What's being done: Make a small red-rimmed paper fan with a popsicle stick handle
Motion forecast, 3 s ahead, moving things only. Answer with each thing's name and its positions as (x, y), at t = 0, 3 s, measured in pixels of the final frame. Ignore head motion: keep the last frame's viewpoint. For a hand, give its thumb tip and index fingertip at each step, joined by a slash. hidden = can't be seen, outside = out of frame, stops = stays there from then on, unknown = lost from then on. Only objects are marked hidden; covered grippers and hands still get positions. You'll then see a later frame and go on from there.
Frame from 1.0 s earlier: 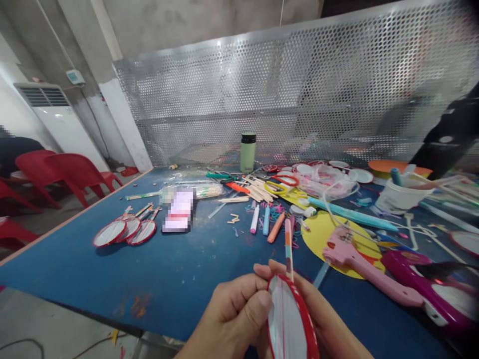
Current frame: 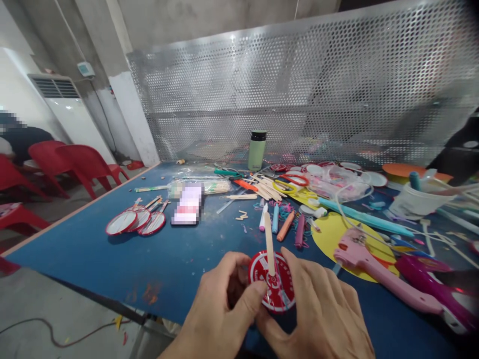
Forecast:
red-rimmed paper fan with popsicle stick handle: (272, 279) (249, 288)
left hand: (268, 282)/(261, 275) (224, 277)/(235, 256)

